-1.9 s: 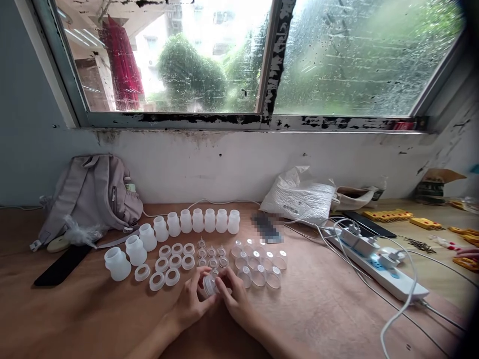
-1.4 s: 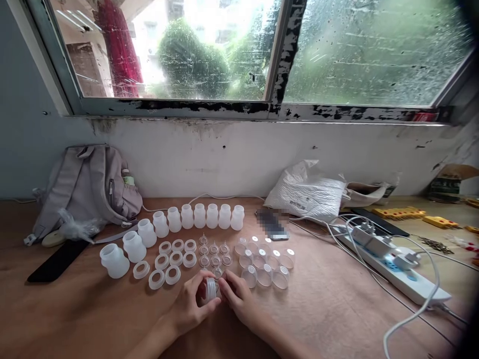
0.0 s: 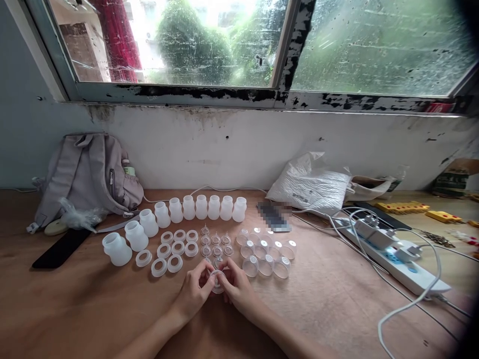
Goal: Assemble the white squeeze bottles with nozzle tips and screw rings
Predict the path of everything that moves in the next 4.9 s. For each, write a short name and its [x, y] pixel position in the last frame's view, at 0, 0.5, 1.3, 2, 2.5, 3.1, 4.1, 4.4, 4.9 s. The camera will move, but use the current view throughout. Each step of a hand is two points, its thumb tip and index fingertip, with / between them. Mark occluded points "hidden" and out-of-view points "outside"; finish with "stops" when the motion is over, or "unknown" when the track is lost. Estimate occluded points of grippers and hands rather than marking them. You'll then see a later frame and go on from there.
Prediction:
white squeeze bottle: [117, 249] [117, 249] [117, 249] [117, 249] [117, 249] [117, 247] [212, 262] [209, 268] [211, 271]
white screw ring: [216, 280] [216, 273] [221, 278] [208, 272] [204, 274] [213, 268] [230, 258] [226, 263] [228, 267]
clear nozzle tip: [216, 276] [217, 269] [222, 276] [215, 272] [209, 279] [219, 272] [237, 255] [233, 261] [236, 263]
left hand: [218, 274]/[216, 278] [215, 272]/[217, 270] [219, 291]/[222, 276] [202, 261]/[212, 263] [210, 271]/[210, 280] [130, 237]/[114, 224] [218, 270]/[220, 250] [212, 276]/[217, 257] [219, 283]/[221, 257]
right hand: [216, 271]/[220, 275] [216, 273]/[219, 271] [222, 278]/[222, 273] [218, 270]/[221, 285] [214, 283]/[222, 294] [223, 273]/[226, 284] [244, 258]/[239, 256] [240, 260]/[238, 263] [235, 268]/[232, 253]

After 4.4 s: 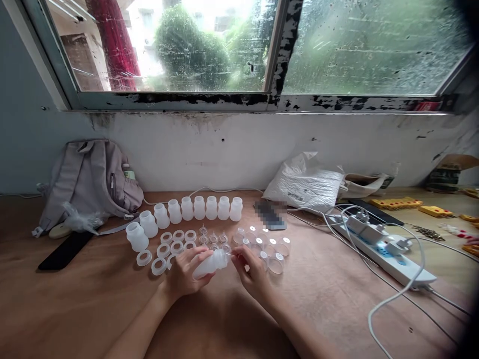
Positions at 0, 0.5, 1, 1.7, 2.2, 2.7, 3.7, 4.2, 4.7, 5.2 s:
white squeeze bottle: [207, 265] [208, 268] [214, 273] [215, 282] [217, 273] [215, 267] [215, 271] [217, 277] [218, 283] [221, 279]
white screw ring: [222, 259] [223, 262] [227, 264] [224, 262] [227, 267] [224, 256] [228, 260] [231, 266] [233, 274] [233, 272]
clear nozzle tip: [228, 257] [230, 259] [234, 261] [230, 256] [234, 264] [230, 251] [234, 256] [236, 262] [239, 270] [239, 269]
clear plastic cap: hidden hidden hidden hidden hidden hidden [239, 244] [239, 261] [239, 271] [238, 269]
left hand: [209, 272]/[213, 253] [215, 278]/[216, 254] [223, 280]/[222, 259] [224, 274]/[222, 265] [227, 284]/[223, 264] [222, 274]/[217, 256] [225, 274]/[220, 258] [227, 280]/[224, 263] [229, 287]/[226, 269] [231, 288]/[226, 269]
right hand: [234, 256]/[233, 259] [230, 263]/[227, 249] [225, 267]/[226, 255] [230, 262]/[223, 253] [227, 265]/[228, 260] [235, 259]/[230, 245] [246, 243]/[246, 238] [238, 250]/[237, 255] [245, 255]/[238, 265] [243, 255]/[237, 263]

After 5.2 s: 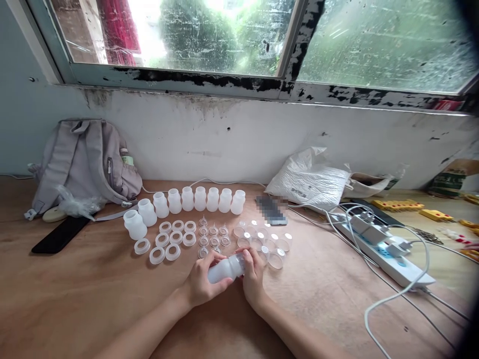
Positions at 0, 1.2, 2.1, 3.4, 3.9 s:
white squeeze bottle: [221, 271] [111, 239] stops
white screw ring: [235, 265] [105, 229] stops
clear nozzle tip: [241, 263] [101, 223] stops
clear plastic cap: [240, 263] [101, 224] stops
white screw ring: [172, 252] [172, 252] [172, 252] [172, 253] [208, 257]
clear nozzle tip: hidden [216, 255] [216, 255] [216, 253] [212, 271]
left hand: [231, 281]/[226, 262] [119, 241]/[109, 235] [141, 258]/[139, 259] [172, 259]/[171, 254] [209, 265]/[210, 253]
right hand: [245, 249]/[239, 256] [233, 250]/[228, 253] [222, 262]/[218, 263] [220, 263]/[211, 259] [228, 268]/[217, 272]

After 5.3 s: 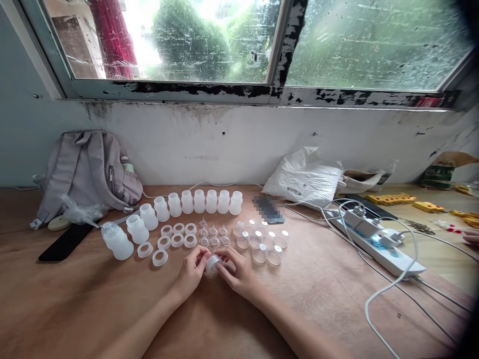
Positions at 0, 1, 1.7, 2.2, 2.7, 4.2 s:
white squeeze bottle: [137, 229] [137, 229] [137, 229] [137, 229] [138, 229] [208, 266]
white screw ring: [213, 263] [222, 263] [207, 258] [206, 260] [209, 258] [220, 256]
clear nozzle tip: [215, 261] [223, 260] [213, 258] [211, 264] [216, 262] [227, 252]
left hand: [210, 254]/[212, 259] [218, 270]/[222, 260] [207, 252]/[213, 250] [213, 263]/[213, 257] [141, 226]/[133, 220] [214, 278]/[214, 249]
right hand: [221, 265]/[215, 257] [223, 261]/[225, 258] [217, 259]/[220, 267] [217, 266]/[222, 277] [220, 262]/[224, 272] [234, 253]/[228, 251]

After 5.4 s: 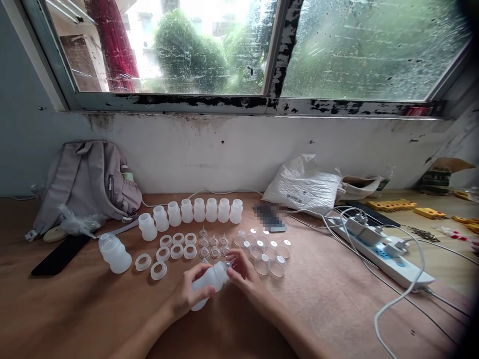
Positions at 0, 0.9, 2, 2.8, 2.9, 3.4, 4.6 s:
white squeeze bottle: [207, 285] [202, 298] [211, 283] [208, 276] [208, 276] [213, 282] [223, 271]
white screw ring: [221, 271] [220, 272] [225, 274] [220, 267] [221, 267] [225, 275] [223, 258]
clear nozzle tip: [228, 264] [226, 268] [232, 268] [228, 263] [228, 263] [231, 273] [224, 250]
clear plastic cap: [262, 265] [262, 265] [262, 263] [228, 263] [227, 264] [230, 274] [224, 251]
left hand: [216, 290]/[217, 271] [208, 280]/[219, 290] [218, 298]/[217, 268] [215, 287]/[211, 261] [215, 287]/[211, 261] [219, 291]/[215, 267] [231, 291]/[220, 261]
right hand: [228, 268]/[226, 262] [226, 282]/[216, 262] [267, 264]/[259, 256] [234, 258]/[232, 256] [233, 259]/[233, 259] [232, 267]/[227, 269] [234, 266]/[226, 256]

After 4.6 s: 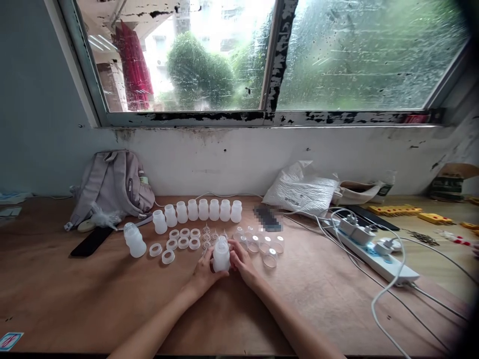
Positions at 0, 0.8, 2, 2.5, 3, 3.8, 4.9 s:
white squeeze bottle: [222, 258] [196, 236] [149, 232] stops
white screw ring: [222, 246] [193, 223] [145, 222] stops
clear nozzle tip: [222, 240] [191, 217] [144, 217] stops
clear plastic cap: [222, 241] [192, 218] [144, 218] stops
white screw ring: [168, 256] [168, 256] [168, 256] [168, 256] [170, 257] [208, 254] [211, 263]
clear nozzle tip: [206, 254] [206, 254] [206, 254] [206, 254] [206, 254] [211, 267] [213, 264]
left hand: [228, 274]/[219, 250] [195, 220]/[191, 215] [149, 217]/[141, 216] [152, 217]/[146, 208] [174, 257]/[174, 254] [211, 256]/[212, 250] [218, 270]/[216, 259]
right hand: [229, 251]/[224, 245] [235, 245]/[229, 244] [231, 248]/[226, 247] [229, 249]/[225, 248] [210, 276]/[203, 259] [217, 264]/[212, 266] [222, 253]/[225, 265]

